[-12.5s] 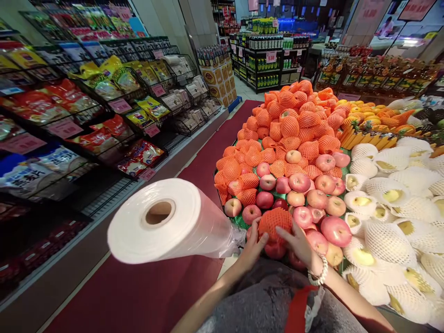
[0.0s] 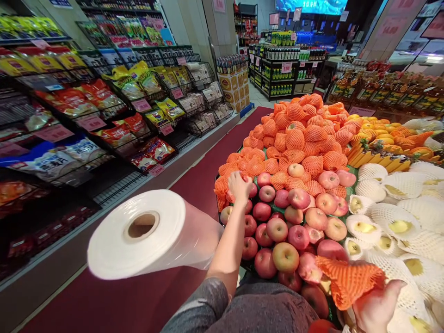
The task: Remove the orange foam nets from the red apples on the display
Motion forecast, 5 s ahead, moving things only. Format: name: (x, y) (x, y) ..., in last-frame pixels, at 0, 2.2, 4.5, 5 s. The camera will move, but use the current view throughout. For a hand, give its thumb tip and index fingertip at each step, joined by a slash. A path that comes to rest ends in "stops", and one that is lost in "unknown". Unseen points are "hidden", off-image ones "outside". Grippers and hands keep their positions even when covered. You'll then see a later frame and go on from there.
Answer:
bunch of orange foam nets: (350, 278) (311, 289) (328, 263) (334, 284)
small yellow-red apple: (241, 183) (302, 252) (273, 211) (272, 210)
orange foam net: (241, 180) (311, 249) hidden hidden
left hand: (246, 178)/(241, 173) (308, 276)/(299, 225) (265, 220)/(283, 204) (235, 181)/(223, 178)
right hand: (390, 276)/(361, 269) (310, 269)/(308, 250) (342, 259)/(343, 251) (358, 277)/(351, 270)

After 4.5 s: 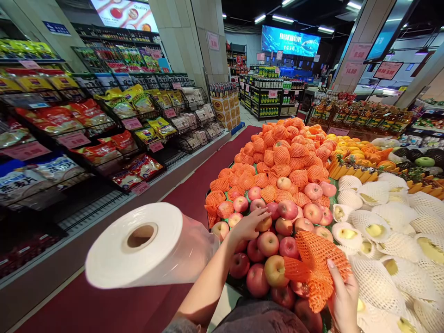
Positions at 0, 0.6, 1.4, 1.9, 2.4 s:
bunch of orange foam nets: (316, 268) (322, 288) (322, 291) (319, 288) (294, 284)
red apple in orange net: (215, 201) (215, 200) (215, 195) (215, 191) (274, 224)
left hand: (256, 233)/(273, 215) (226, 196)/(214, 193) unknown
right hand: (326, 261)/(329, 255) (341, 277)/(336, 272) (335, 280)/(337, 286) (331, 278)/(332, 284) (297, 273)/(290, 255)

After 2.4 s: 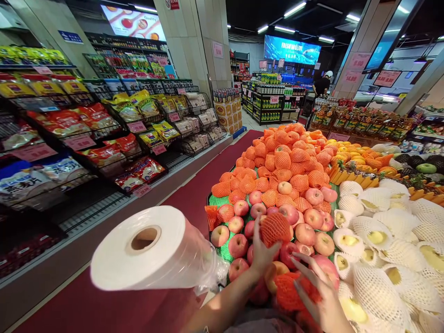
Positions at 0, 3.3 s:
bunch of orange foam nets: (295, 292) (327, 281)
left hand: (276, 240)/(257, 217) (213, 209)/(210, 206)
right hand: (298, 281)/(290, 262) (332, 280)/(345, 274)

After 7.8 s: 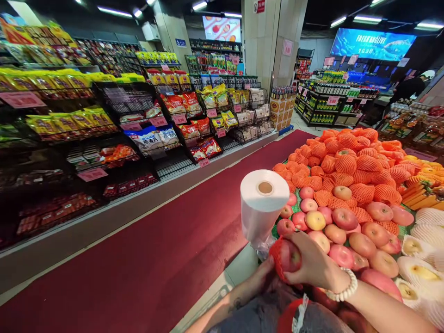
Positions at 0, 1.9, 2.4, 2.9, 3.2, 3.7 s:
apple wrapped in orange net: hidden hidden (321, 191) (290, 247) (285, 240) (284, 243)

